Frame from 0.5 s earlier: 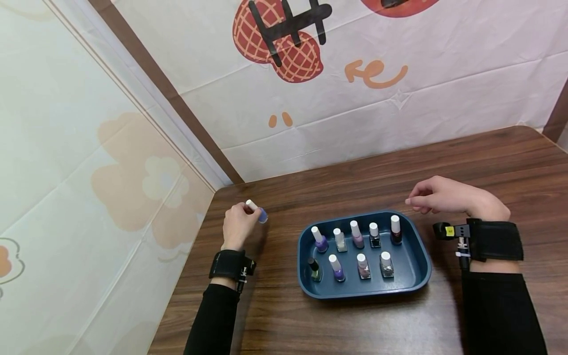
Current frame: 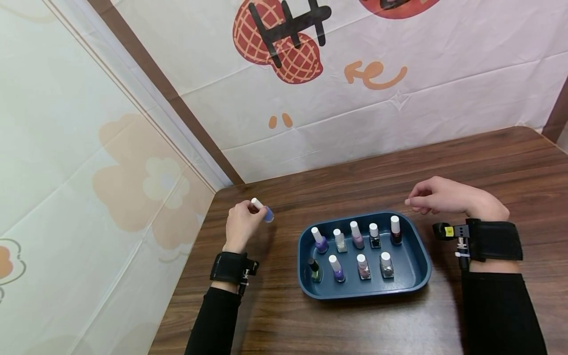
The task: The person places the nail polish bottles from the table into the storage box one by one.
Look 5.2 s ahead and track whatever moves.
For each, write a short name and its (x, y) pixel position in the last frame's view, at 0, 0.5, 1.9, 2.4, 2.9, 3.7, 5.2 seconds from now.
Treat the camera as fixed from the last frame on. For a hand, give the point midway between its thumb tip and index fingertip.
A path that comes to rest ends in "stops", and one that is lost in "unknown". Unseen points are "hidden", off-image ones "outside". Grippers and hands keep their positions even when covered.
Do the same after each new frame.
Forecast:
blue nail polish bottle with white cap: (264, 210) (275, 207) (326, 214) (351, 219) (381, 225) (406, 237) (412, 259)
left hand: (251, 211) (262, 208) (313, 215) (337, 221) (367, 230) (392, 242) (397, 259)

